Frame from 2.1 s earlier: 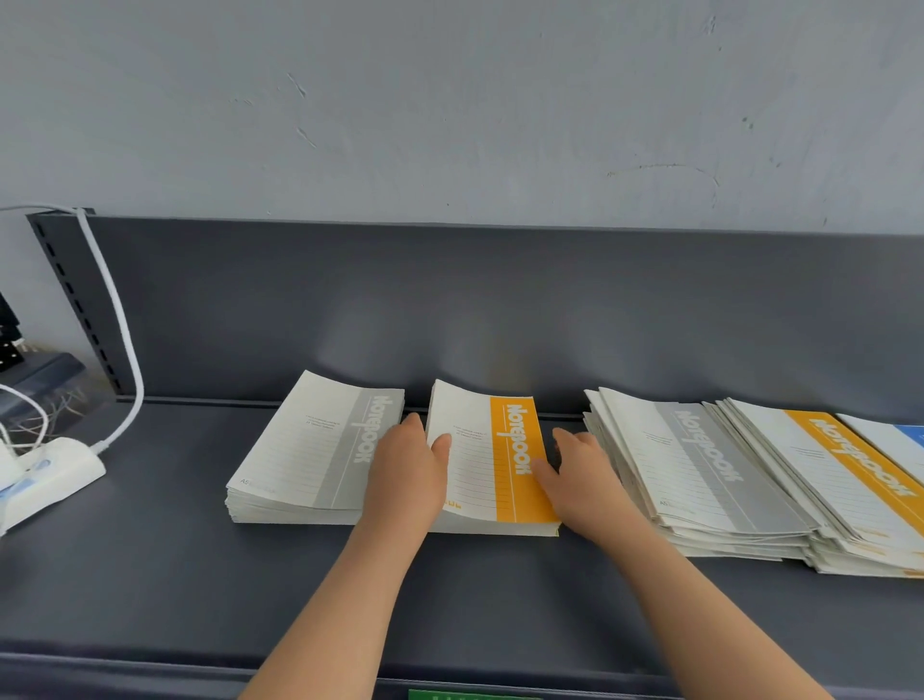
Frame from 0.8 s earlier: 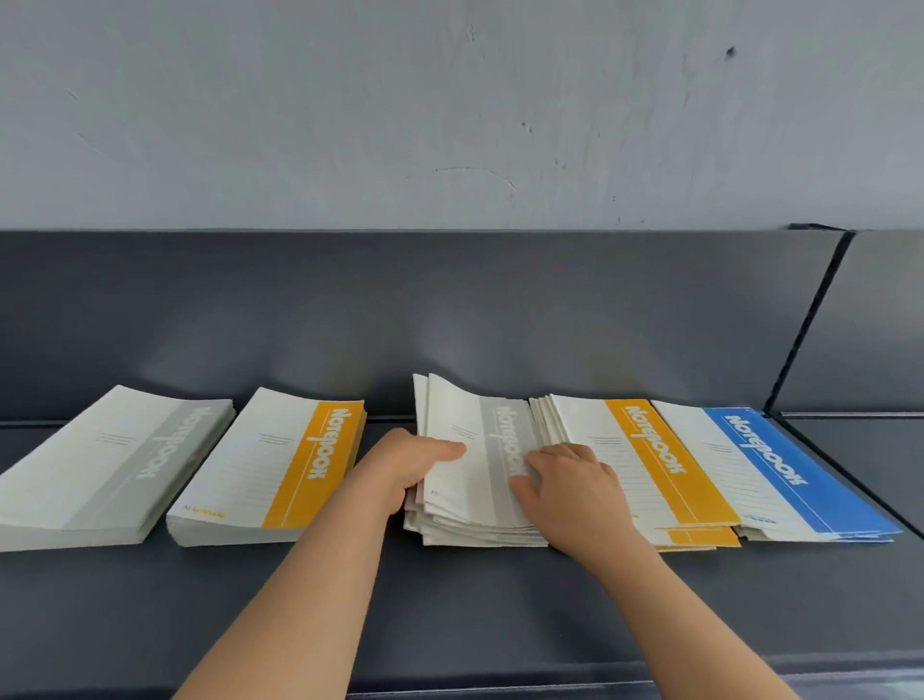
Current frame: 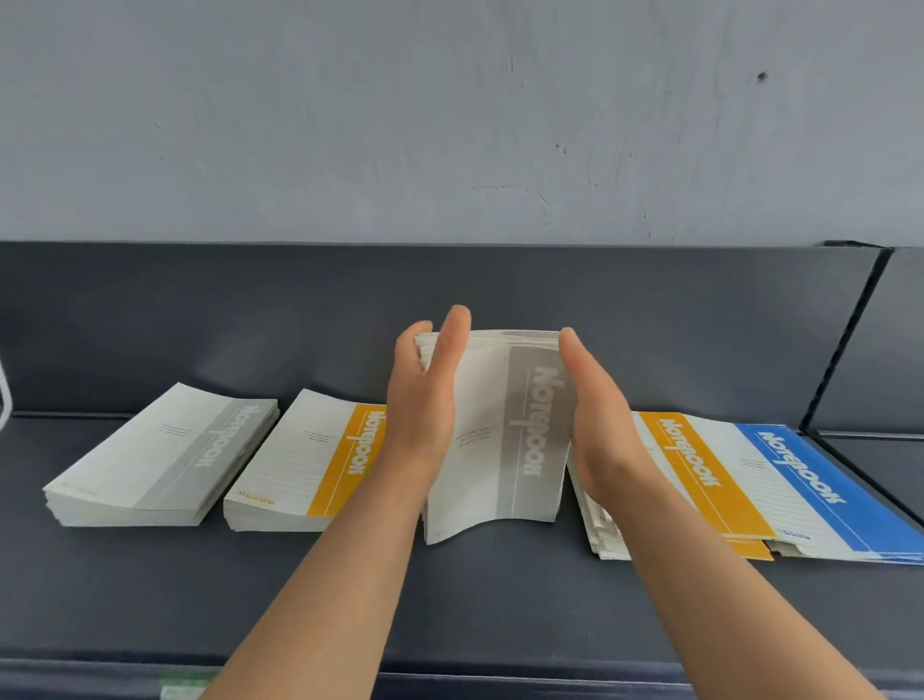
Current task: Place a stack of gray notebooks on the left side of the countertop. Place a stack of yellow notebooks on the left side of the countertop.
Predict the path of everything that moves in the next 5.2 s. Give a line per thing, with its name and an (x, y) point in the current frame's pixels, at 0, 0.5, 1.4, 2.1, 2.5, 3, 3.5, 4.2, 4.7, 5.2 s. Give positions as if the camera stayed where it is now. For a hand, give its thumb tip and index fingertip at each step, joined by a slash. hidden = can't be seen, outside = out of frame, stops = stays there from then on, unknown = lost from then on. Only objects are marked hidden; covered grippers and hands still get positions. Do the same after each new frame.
stack of gray notebooks: (495, 430) (493, 435) (493, 431) (486, 427) (485, 459) stops
stack of yellow notebooks: (676, 479) (676, 479) (676, 479) (676, 479) (676, 479) (676, 479) (676, 479) (650, 479) (663, 404) (682, 437)
left hand: (464, 307)/(450, 318) (471, 345)/(434, 319) (463, 464)/(437, 403) (441, 436)/(441, 415) (432, 444)/(435, 448) (436, 426)/(419, 408) (532, 404)/(520, 387) (635, 450)/(602, 451) (656, 416)/(624, 380) (682, 309)/(623, 325)
right hand: (561, 332)/(524, 343) (552, 339)/(535, 363) (529, 458)/(536, 420) (527, 455)/(520, 442) (527, 473)/(527, 488) (522, 462)/(526, 471) (626, 424)/(628, 411) (695, 473)/(690, 469) (717, 408)/(713, 382) (759, 336)/(726, 327)

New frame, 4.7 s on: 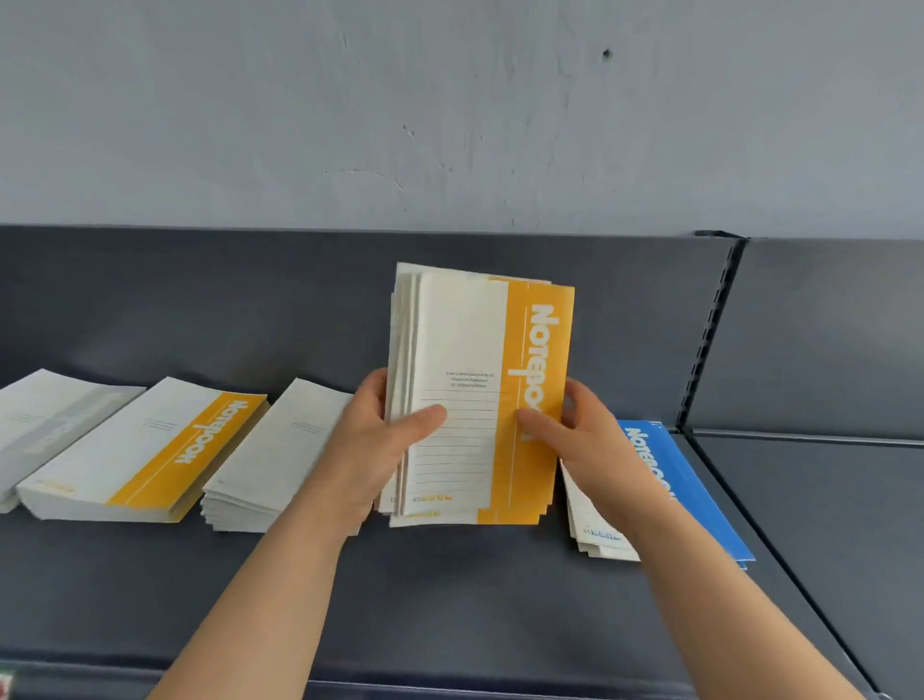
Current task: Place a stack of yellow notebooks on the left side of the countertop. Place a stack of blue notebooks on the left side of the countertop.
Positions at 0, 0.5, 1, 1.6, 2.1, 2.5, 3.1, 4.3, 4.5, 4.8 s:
stack of yellow notebooks: (479, 397) (457, 433) (466, 436) (466, 433) (475, 425) (478, 418) (479, 459) (467, 463) stops
left hand: (446, 409)/(429, 372) (413, 296)/(407, 313) (450, 373)/(414, 340) (466, 439)/(436, 386) (443, 444)/(429, 399) (435, 450)/(429, 413) (440, 451)/(425, 469) (604, 451)/(579, 439) (610, 457)/(593, 458) (612, 463)/(611, 456)
right hand: (518, 402)/(540, 375) (538, 327)/(526, 318) (509, 363)/(511, 357) (493, 445)/(504, 386) (510, 435)/(517, 404) (520, 448)/(526, 421) (525, 460)/(535, 481) (680, 470)/(702, 465) (678, 494)/(695, 499) (693, 490)/(699, 486)

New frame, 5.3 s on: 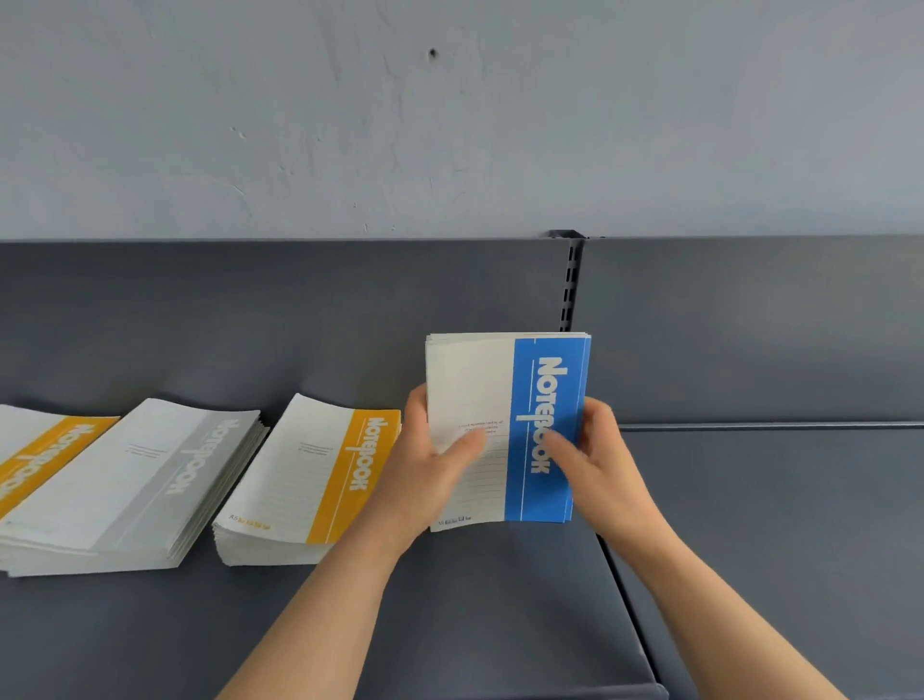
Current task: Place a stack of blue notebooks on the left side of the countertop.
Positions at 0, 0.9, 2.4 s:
stack of blue notebooks: (505, 429) (508, 423) (492, 494)
left hand: (487, 420)/(462, 382) (455, 436)/(446, 403) (449, 484)/(443, 462)
right hand: (549, 430)/(552, 403) (552, 451)/(549, 433) (549, 503)/(549, 509)

